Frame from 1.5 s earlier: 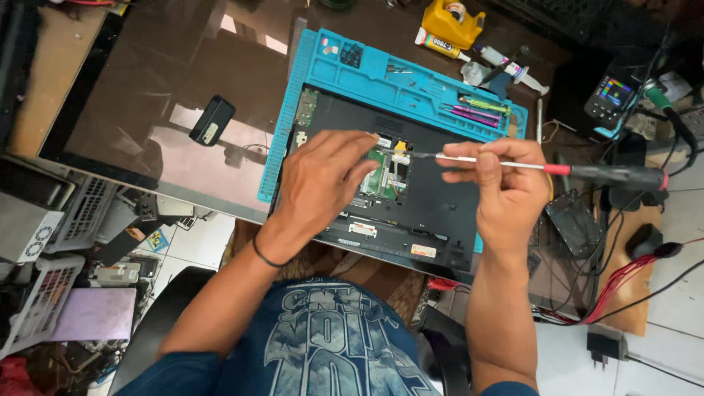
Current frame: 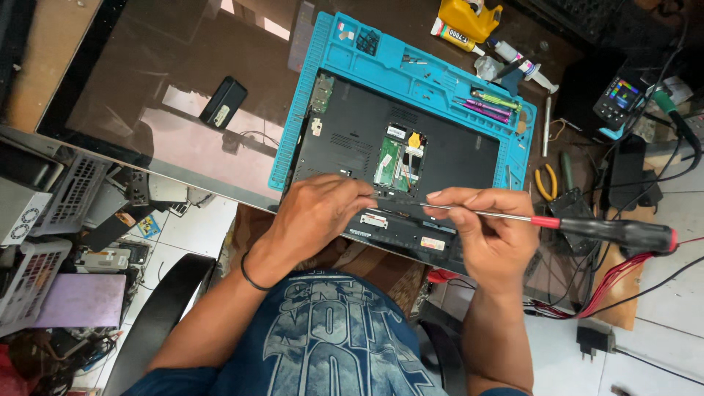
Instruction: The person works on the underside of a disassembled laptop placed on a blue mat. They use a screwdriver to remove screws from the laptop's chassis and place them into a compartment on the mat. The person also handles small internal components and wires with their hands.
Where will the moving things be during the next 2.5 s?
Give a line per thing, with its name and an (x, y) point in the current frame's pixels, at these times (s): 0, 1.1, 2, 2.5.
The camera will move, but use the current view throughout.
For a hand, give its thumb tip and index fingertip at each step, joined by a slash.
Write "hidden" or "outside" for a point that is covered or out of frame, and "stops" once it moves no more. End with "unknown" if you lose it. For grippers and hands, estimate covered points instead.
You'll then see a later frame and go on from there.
long screwdriver with black and red handle: (541, 221) (494, 196) (460, 165) (452, 176)
left hand: (372, 201)/(372, 195) (338, 225)/(341, 184) (395, 190)/(402, 196) (416, 189)/(419, 195)
right hand: (456, 210)/(474, 204) (418, 197)/(423, 194) (468, 236)/(482, 129) (482, 238)/(476, 142)

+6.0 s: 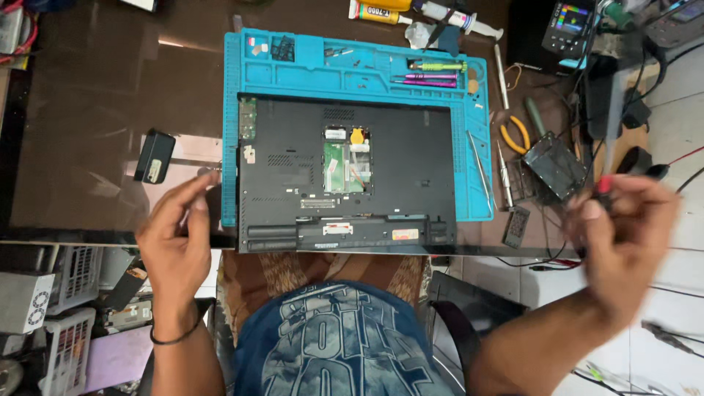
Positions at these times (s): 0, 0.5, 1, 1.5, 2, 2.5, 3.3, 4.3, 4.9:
long screwdriver with black and red handle: (604, 183) (487, 196) (478, 178) stops
black laptop: (347, 174) (347, 174) (350, 170) (348, 170) (340, 175) (331, 179) (337, 176) (330, 172) (330, 172)
left hand: (197, 199)/(211, 178) (262, 191)/(269, 171) (269, 213)/(248, 181) (310, 221)/(241, 167) (307, 219)/(251, 161) (284, 221)/(246, 159) (355, 203)/(355, 185) (326, 173)/(349, 157) (326, 176)/(333, 174)
right hand: (588, 205)/(619, 192) (483, 199)/(490, 193) (474, 190)/(484, 179) (481, 201)/(478, 210) (447, 237)/(446, 235) (429, 255)/(430, 256) (459, 228)/(452, 230) (369, 193)/(353, 179) (349, 177)/(348, 167)

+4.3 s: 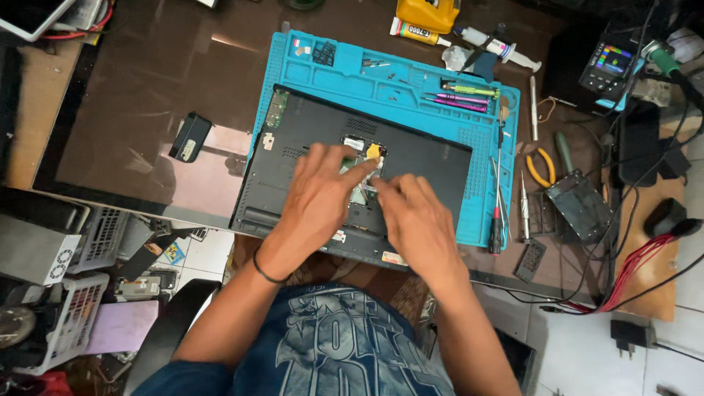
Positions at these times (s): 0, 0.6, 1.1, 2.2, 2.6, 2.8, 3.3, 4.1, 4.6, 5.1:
long screwdriver with black and red handle: (497, 204) (497, 204) (497, 204) (497, 204) (497, 204) (497, 204) (497, 204) (511, 197) (694, 189) (501, 58)
left hand: (347, 178)/(372, 167) (347, 182)/(354, 181) (351, 175)/(357, 176) (365, 168)/(355, 147) (354, 178)/(363, 170) (333, 194)/(342, 183) (274, 188)/(279, 173) (268, 189)/(274, 176) stops
right hand: (386, 204)/(373, 189) (369, 187)/(370, 177) (371, 187)/(377, 179) (377, 190)/(366, 188) (387, 190)/(368, 185) (421, 149)/(404, 133) (504, 93)/(510, 97) (532, 150)/(532, 154) (621, 135)/(649, 107) (449, 55)/(437, 61)

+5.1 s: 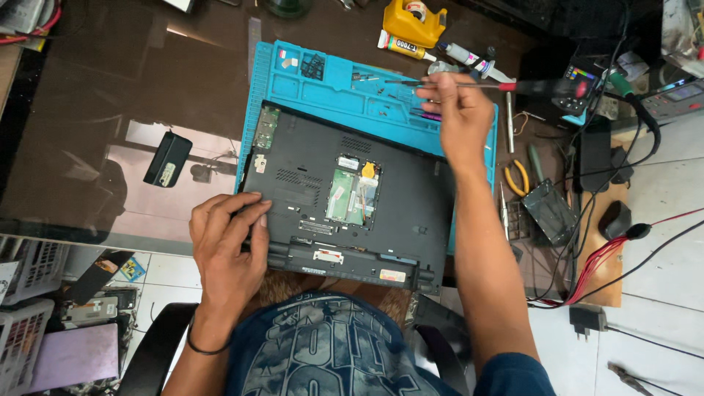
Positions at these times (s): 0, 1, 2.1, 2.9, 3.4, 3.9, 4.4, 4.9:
long screwdriver with black and red handle: (502, 87) (521, 152) (518, 210) (515, 218) (510, 122) (480, 98) (513, 113) (530, 163)
left hand: (261, 214)/(269, 203) (357, 186)/(350, 163) (352, 197)/(353, 193) (352, 206)/(357, 202) (341, 199)/(341, 192) (336, 194)/(337, 183) (351, 170)/(355, 158) (363, 146)/(368, 130)
right hand: (445, 77)/(431, 80) (464, 144)/(444, 149) (442, 194)/(427, 192) (444, 205)/(432, 202) (442, 101)/(441, 100) (422, 88)/(421, 87) (445, 95)/(445, 95) (461, 145)/(458, 141)

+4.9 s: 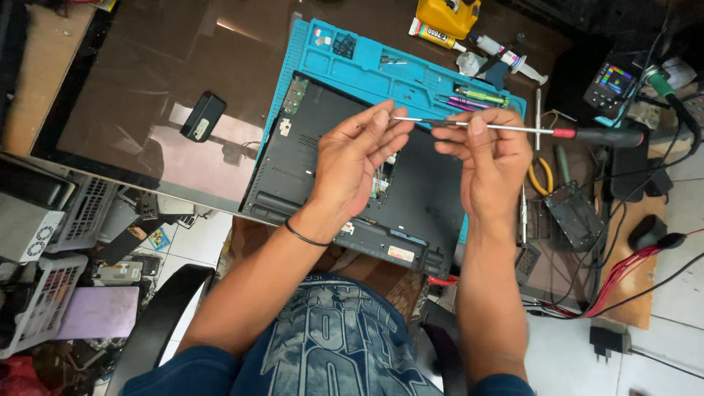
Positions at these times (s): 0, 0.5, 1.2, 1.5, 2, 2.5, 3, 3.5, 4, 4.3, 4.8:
long screwdriver with black and red handle: (546, 131) (547, 153) (539, 157) (546, 181) (520, 184) (555, 192) (545, 191) (542, 199) (540, 199) (545, 207) (543, 207)
left hand: (383, 115)/(390, 103) (379, 123)/(384, 112) (378, 133)/(391, 130) (362, 126)/(376, 126) (361, 128)/(372, 129) (359, 143)/(373, 143) (372, 142)/(389, 150) (375, 147)/(383, 154) (374, 149)/(382, 156) (363, 148)/(380, 158) (296, 152)/(314, 133)
right hand: (480, 121)/(478, 119) (485, 137)/(484, 134) (466, 141)/(469, 139) (464, 155)/(469, 152) (442, 162)/(447, 159) (472, 166)/(477, 162) (465, 164)/(469, 162) (453, 174)/(461, 168) (451, 175)/(458, 169) (445, 180)/(451, 175) (446, 194)/(454, 185)

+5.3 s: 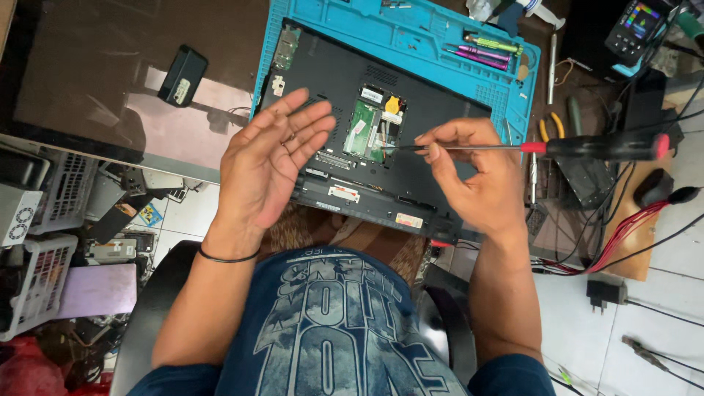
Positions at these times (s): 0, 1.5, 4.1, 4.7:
long screwdriver with black and red handle: (530, 147) (468, 98) (454, 113) (461, 116)
left hand: (285, 123)/(303, 94) (398, 146)/(403, 134) (423, 140)/(412, 139) (426, 142)/(420, 136)
right hand: (435, 146)/(445, 134) (415, 124)/(425, 128) (496, 141)/(484, 72) (511, 159)/(493, 76)

